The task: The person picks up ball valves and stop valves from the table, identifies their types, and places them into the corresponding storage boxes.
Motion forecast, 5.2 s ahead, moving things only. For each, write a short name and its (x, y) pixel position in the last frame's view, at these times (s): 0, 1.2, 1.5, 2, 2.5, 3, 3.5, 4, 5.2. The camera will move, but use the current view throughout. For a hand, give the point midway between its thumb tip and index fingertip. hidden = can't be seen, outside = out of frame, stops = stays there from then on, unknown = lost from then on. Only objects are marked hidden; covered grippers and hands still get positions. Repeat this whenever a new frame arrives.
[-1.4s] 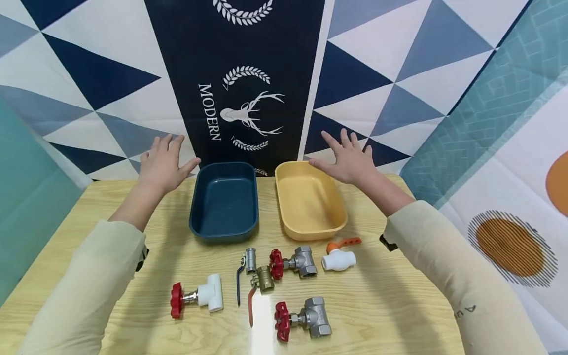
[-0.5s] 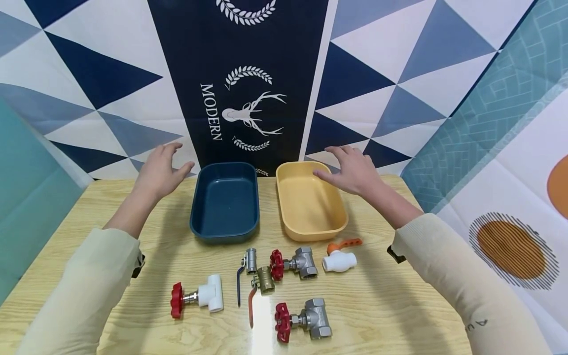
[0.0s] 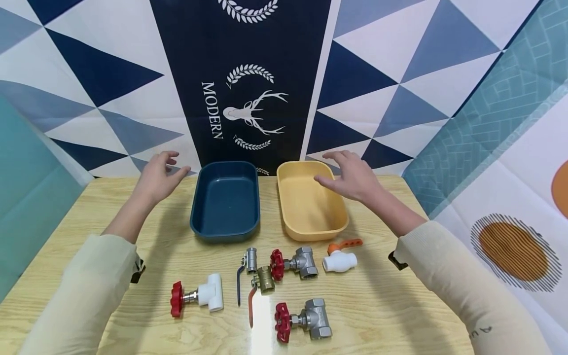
left hand: (191, 160) (197, 177) (200, 182) (203, 188) (205, 191) (206, 193) (207, 195) stops
right hand: (329, 167) (325, 190) (325, 196) (321, 210) (318, 222) (313, 234) (312, 241) (312, 247) (308, 259)

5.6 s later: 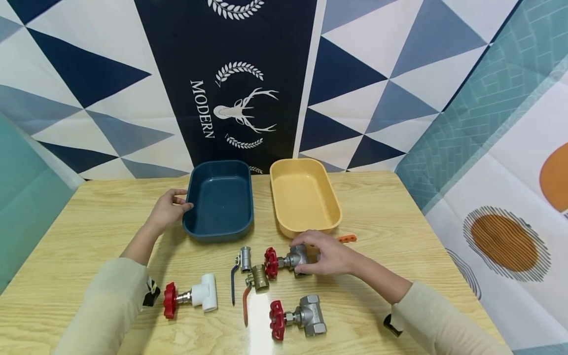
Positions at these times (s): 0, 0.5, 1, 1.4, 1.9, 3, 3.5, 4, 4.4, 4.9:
silver stop valve with red handwheel: (288, 260) (288, 260) (288, 261) (288, 260) (287, 261) (286, 257) (283, 255) (280, 254) (279, 248) (279, 246)
right hand: (302, 258) (300, 262) (297, 265) (295, 270) (295, 269) (293, 265) (291, 263) (288, 262) (288, 258) (287, 254)

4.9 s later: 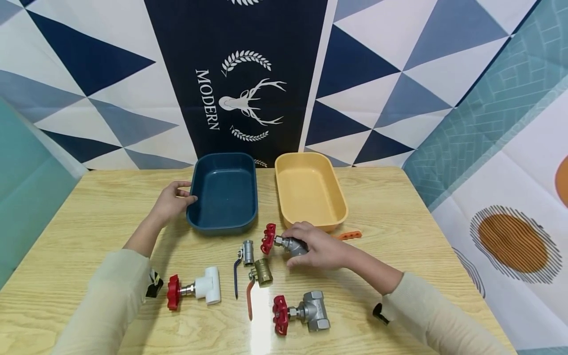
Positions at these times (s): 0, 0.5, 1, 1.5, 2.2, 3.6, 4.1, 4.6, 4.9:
silver stop valve with red handwheel: (285, 243) (279, 235) (269, 224) (263, 210) (254, 196) (240, 180) (234, 178) (231, 174) (230, 173)
right hand: (292, 251) (286, 244) (276, 232) (270, 217) (262, 202) (249, 187) (244, 184) (240, 180) (239, 179)

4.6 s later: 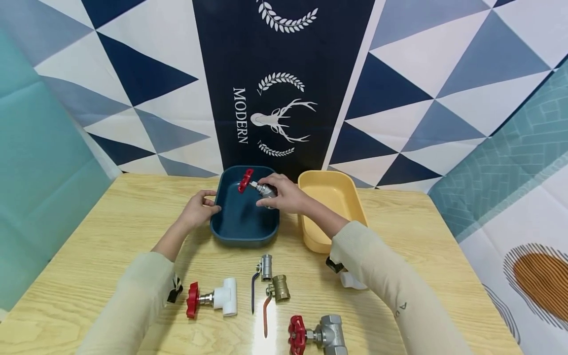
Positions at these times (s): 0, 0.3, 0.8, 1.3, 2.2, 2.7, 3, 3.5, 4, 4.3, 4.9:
right hand: (266, 193) (264, 192) (262, 189) (260, 188) stops

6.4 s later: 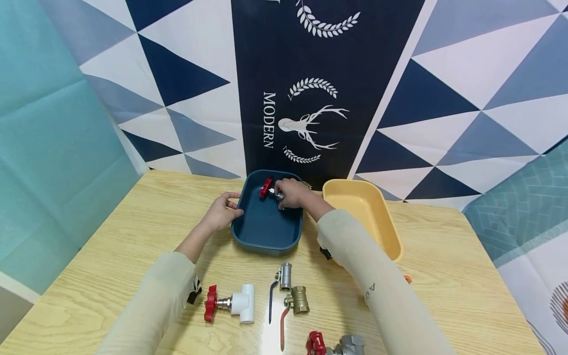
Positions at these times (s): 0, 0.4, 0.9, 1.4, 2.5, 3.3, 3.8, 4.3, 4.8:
right hand: (286, 200) (288, 202) (287, 199) (283, 194) (278, 190) (287, 203) (297, 211) (305, 220) (317, 228)

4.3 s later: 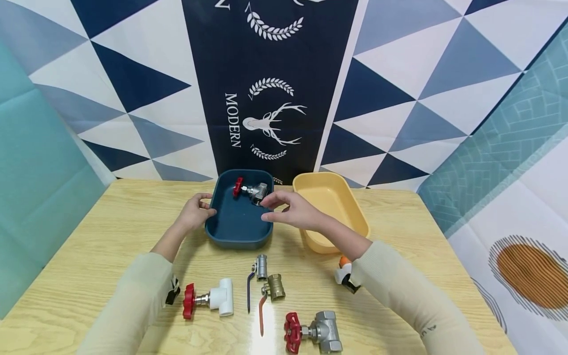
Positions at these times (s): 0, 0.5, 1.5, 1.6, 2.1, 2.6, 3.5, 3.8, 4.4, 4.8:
right hand: (272, 211) (283, 217) (296, 250) (298, 255) (303, 277) (306, 296) (314, 317) (315, 324) (319, 332) (322, 332)

